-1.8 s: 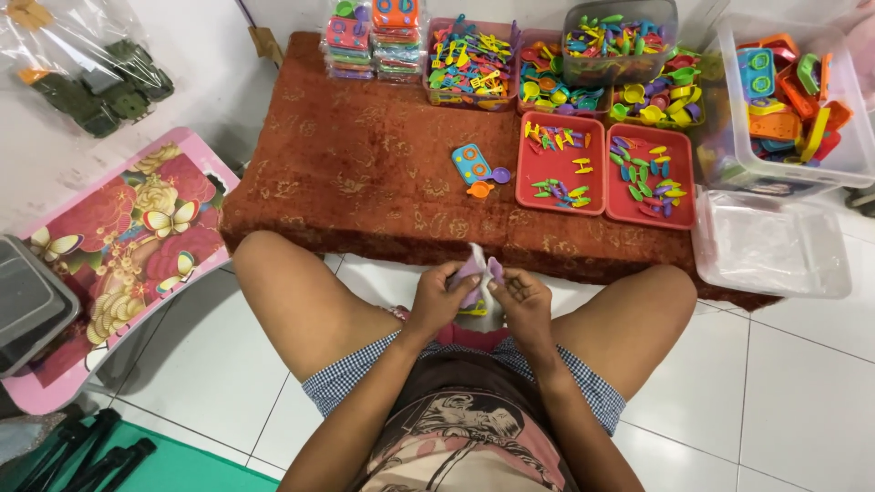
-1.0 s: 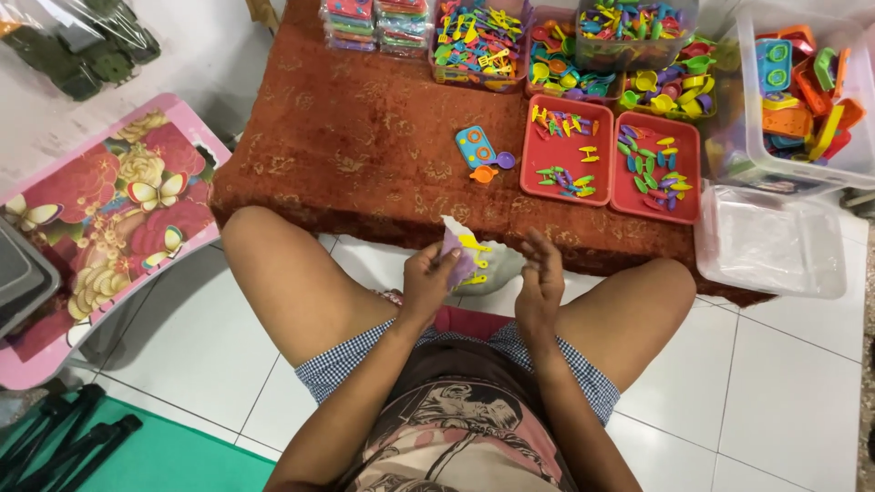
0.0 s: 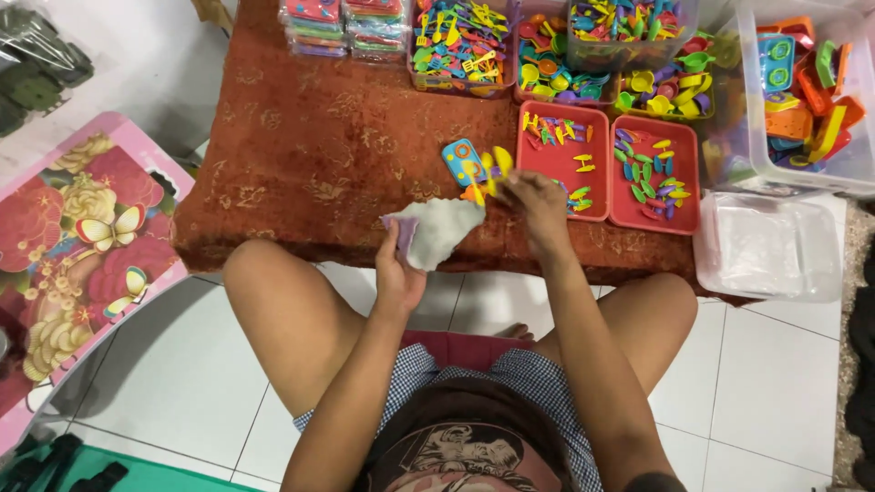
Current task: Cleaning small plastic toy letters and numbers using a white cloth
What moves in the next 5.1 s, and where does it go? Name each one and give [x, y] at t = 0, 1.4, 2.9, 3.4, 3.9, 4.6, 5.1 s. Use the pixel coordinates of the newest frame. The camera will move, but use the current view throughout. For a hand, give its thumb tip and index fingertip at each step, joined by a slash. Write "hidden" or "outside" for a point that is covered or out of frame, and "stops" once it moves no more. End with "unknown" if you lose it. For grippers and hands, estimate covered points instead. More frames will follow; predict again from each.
white cloth: [433, 230] [460, 268] [465, 285] [463, 299] stops
yellow toy utensil set: [488, 174] [449, 184] stops
green plastic toy piece: hidden [469, 296] [465, 319] [477, 310] [464, 317] [466, 302] [479, 307]
left hand: [393, 217]/[409, 212] [458, 275]/[478, 267] [444, 287]/[479, 293] [447, 286]/[483, 294] [447, 290]/[487, 304] [452, 286]/[473, 282] [489, 324]/[486, 308]
right hand: [512, 179]/[512, 175] [479, 296]/[470, 290] [473, 318]/[463, 323] [486, 310]/[475, 313] [471, 317]/[462, 321] [501, 295]/[501, 280] [488, 304]/[481, 297]

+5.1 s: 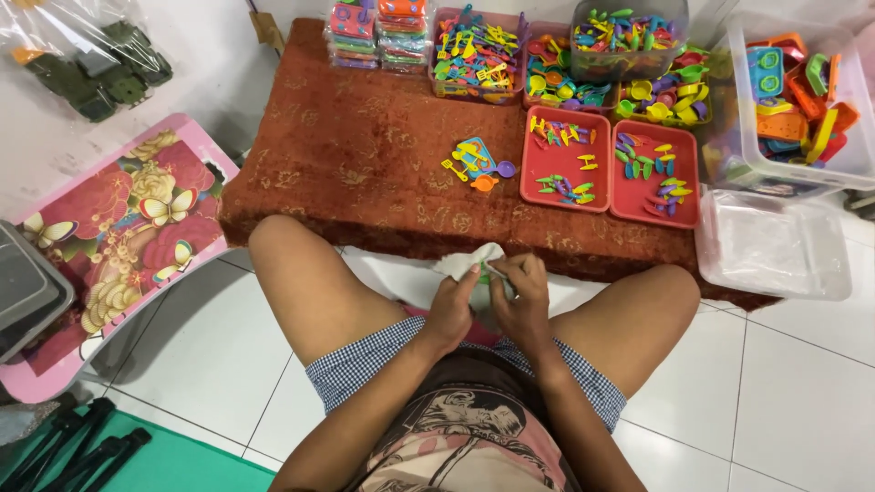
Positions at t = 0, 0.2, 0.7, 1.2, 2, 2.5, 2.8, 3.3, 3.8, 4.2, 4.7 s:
left hand: [493, 286]/[491, 277] [492, 264]/[480, 284] [518, 272]/[499, 273] [467, 298]/[479, 269] [494, 261]/[487, 261] [496, 265]/[489, 276] [468, 291]/[485, 272] [462, 267]/[476, 287] [477, 259]/[486, 284] [478, 263]/[490, 288] [463, 267]/[480, 280]
right hand: [493, 274]/[486, 265] [495, 272]/[485, 267] [493, 269]/[485, 266] [486, 274]/[491, 268] [493, 277]/[484, 275] [495, 279]/[487, 277] [515, 271]/[509, 267] [485, 284]/[473, 284] [495, 275]/[486, 274] [485, 281]/[476, 279] [495, 282]/[485, 280]

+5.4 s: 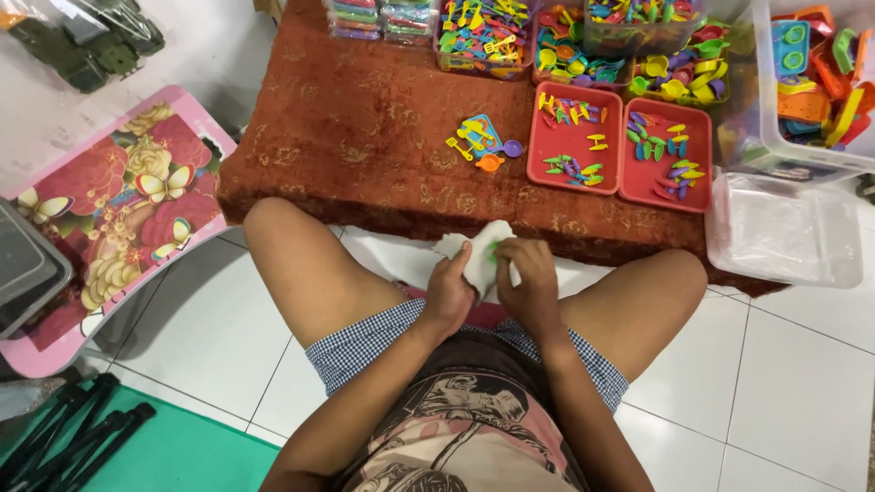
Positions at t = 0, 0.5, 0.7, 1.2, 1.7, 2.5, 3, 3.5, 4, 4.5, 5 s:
white cloth: [479, 253] [475, 244] [451, 228] [471, 245] [478, 252] [473, 245] [471, 248] [475, 251] stops
green plastic toy piece: [494, 251] [475, 244] [481, 213] [456, 131] stops
purple plastic toy piece: hidden hidden hidden hidden hidden [482, 240] [479, 260] [484, 264] [485, 276] [498, 261] [486, 271]
left hand: [472, 238]/[491, 251] [474, 243]/[489, 257] [447, 216]/[467, 227] [445, 225]/[463, 226] [460, 229]/[476, 234] [465, 228]/[486, 226] [468, 243]/[489, 247] [476, 242]/[485, 258] [470, 250]/[479, 269] stops
right hand: [502, 257]/[492, 255] [479, 255]/[473, 253] [484, 222]/[481, 220] [524, 141]/[518, 134] [578, 167]/[579, 161] [484, 249]/[480, 243] [485, 261]/[477, 254] [490, 259]/[478, 257] [491, 270]/[475, 267] [507, 258]/[493, 254] [494, 268]/[479, 264]

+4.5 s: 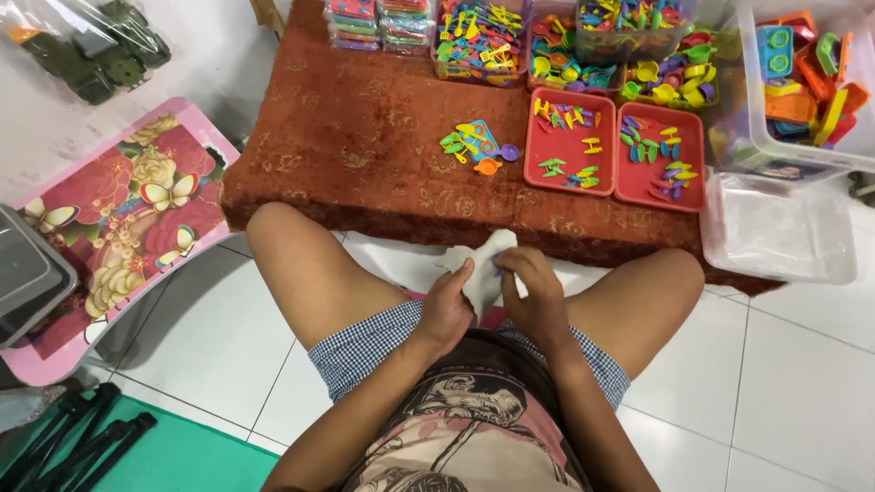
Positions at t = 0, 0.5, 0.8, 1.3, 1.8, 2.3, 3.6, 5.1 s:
white cloth: [481, 267] [480, 264] [479, 266] [479, 261] [479, 271] [482, 273] [445, 219] [348, 163]
purple plastic toy piece: [498, 269] [487, 279] [491, 270] [477, 279] [494, 268] [484, 270] [474, 175] [474, 175]
left hand: [465, 261]/[483, 276] [467, 260]/[481, 279] [472, 259]/[490, 273] [469, 256]/[475, 277] [475, 253]/[482, 277] [474, 253]/[491, 271] [426, 204]/[434, 203] [472, 218]/[470, 216]
right hand: [507, 267]/[493, 263] [494, 277]/[479, 273] [500, 270]/[485, 267] [486, 279]/[470, 278] [503, 265]/[488, 267] [497, 266]/[496, 263] [536, 169]/[542, 155] [504, 196]/[495, 226]

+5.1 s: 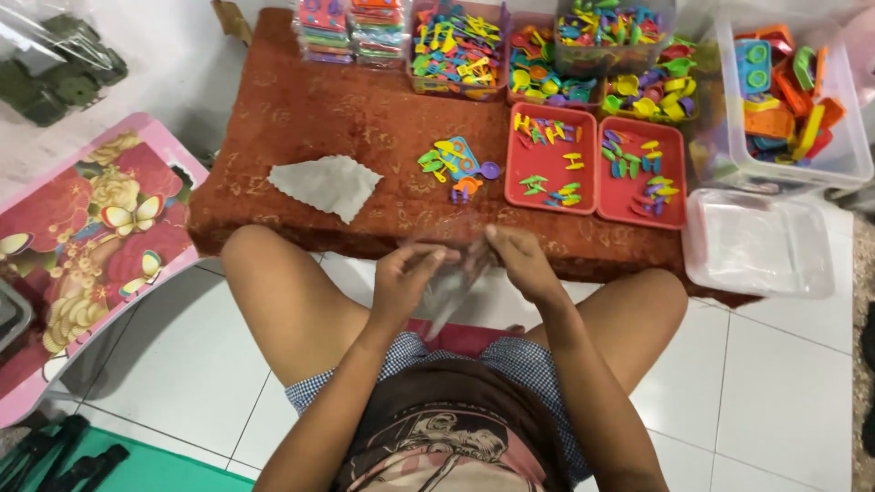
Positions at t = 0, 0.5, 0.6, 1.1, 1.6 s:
blue toy stove: [457, 156] [449, 151] [452, 151] [490, 154] [529, 246]
small clear plastic bag: [454, 280] [416, 272] [415, 271] [436, 272] [473, 296]
left hand: [450, 251]/[449, 247] [420, 271]/[418, 267] [419, 270]/[420, 264] [439, 276]/[440, 265] [473, 298]/[470, 287]
right hand: [482, 227]/[474, 258] [449, 172]/[470, 148] [447, 173]/[471, 149] [499, 162]/[518, 153] [544, 265]/[552, 260]

